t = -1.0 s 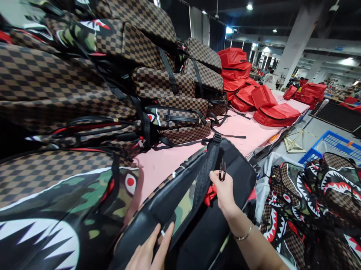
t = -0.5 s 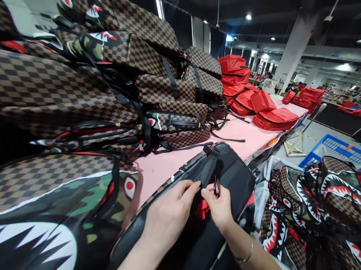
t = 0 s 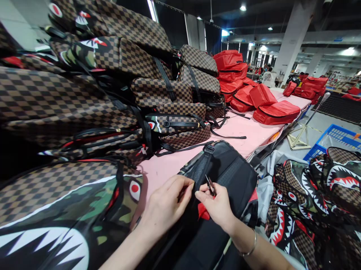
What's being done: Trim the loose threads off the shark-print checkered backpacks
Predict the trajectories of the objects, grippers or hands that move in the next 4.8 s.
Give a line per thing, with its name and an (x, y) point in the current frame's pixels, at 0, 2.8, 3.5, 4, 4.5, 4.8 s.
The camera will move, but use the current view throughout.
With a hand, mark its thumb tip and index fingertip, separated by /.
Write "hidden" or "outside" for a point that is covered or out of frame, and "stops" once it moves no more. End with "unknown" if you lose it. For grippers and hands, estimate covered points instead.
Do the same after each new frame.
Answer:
shark-print checkered backpack with black back panel: (197, 221) (195, 209) (194, 209) (196, 211) (195, 209) (191, 212)
black thread snips with red ribbon: (211, 187) (219, 150) (214, 178) (220, 180) (234, 170) (222, 168)
right hand: (197, 193)/(199, 193) (210, 153)/(216, 158) (200, 186)/(209, 184) (210, 188)/(215, 188) (227, 170)/(227, 175) (217, 171)/(225, 177)

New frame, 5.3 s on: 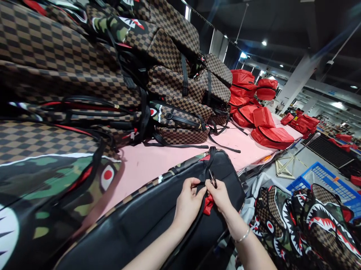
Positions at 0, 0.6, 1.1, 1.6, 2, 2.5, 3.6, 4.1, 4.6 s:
black thread snips with red ribbon: (213, 180) (208, 190) (212, 180) (207, 185) (216, 182) (212, 168) (210, 175) (224, 174) (219, 175)
left hand: (205, 187)/(199, 184) (201, 191)/(199, 179) (197, 180)/(199, 180) (195, 179)/(196, 180) (192, 177)/(195, 179) (206, 180)/(202, 173) stops
right hand: (206, 181)/(206, 187) (209, 187)/(204, 186) (207, 181)/(207, 181) (207, 189)/(209, 184) (211, 184)/(213, 183) (206, 174)/(206, 169) (206, 173)/(206, 175) (217, 176)/(218, 174) (214, 180)/(214, 175)

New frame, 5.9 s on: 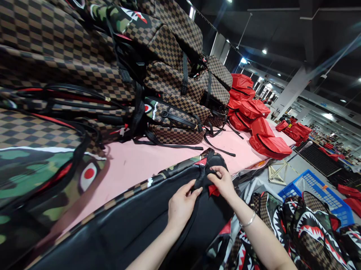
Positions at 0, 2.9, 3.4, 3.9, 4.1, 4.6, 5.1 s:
shark-print checkered backpack with black back panel: (158, 227) (164, 202) (159, 211) (141, 231) (146, 216) (157, 206) (159, 199)
black thread snips with red ribbon: (215, 173) (233, 199) (216, 230) outside outside outside (262, 235)
left hand: (200, 188)/(196, 182) outside unknown
right hand: (208, 174)/(210, 171) (228, 201)/(233, 205) unknown

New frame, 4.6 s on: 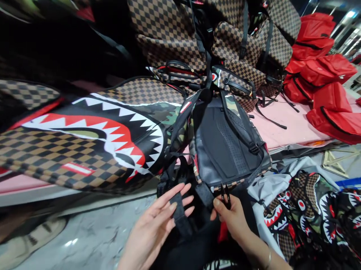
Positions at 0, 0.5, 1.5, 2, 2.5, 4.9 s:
black thread snips with red ribbon: (225, 197) (309, 192) (234, 193) (227, 196) (220, 199) (284, 161)
right hand: (213, 201)/(211, 212) (294, 184)/(295, 181) (229, 191)/(225, 191) (227, 202)/(226, 196) (220, 204)/(219, 200) (282, 159)/(280, 162)

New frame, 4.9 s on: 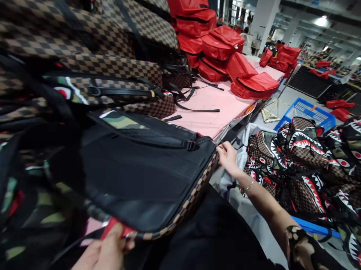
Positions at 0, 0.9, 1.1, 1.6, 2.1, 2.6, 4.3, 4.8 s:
shark-print checkered backpack with black back panel: (141, 171) (142, 165) (142, 165) (141, 166) (140, 166) (143, 164) (144, 167) (146, 170)
black thread snips with red ribbon: (222, 148) (204, 205) (202, 207) (198, 206) (196, 208) (203, 206) (195, 213) (192, 213)
right hand: (219, 148)/(220, 151) (204, 211)/(202, 205) (202, 211)/(202, 206) (198, 210)/(200, 204) (198, 214)/(200, 209) (200, 213)/(200, 206) (191, 215)/(189, 213) (191, 215)/(189, 212)

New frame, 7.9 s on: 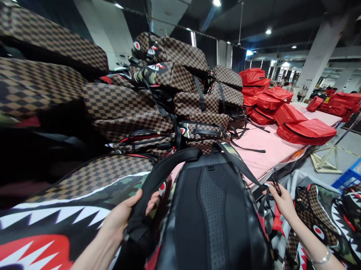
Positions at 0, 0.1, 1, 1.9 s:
shark-print checkered backpack with black back panel: (213, 214) (212, 212) (207, 196) (199, 194)
black thread snips with red ribbon: (276, 186) (276, 186) (204, 159) (179, 165)
left hand: (145, 190)/(155, 195) (145, 190)/(154, 194) (174, 167)/(174, 164) (175, 169)/(178, 170)
right hand: (270, 186)/(267, 183) (270, 186)/(266, 183) (202, 161)/(202, 159) (180, 166)/(184, 164)

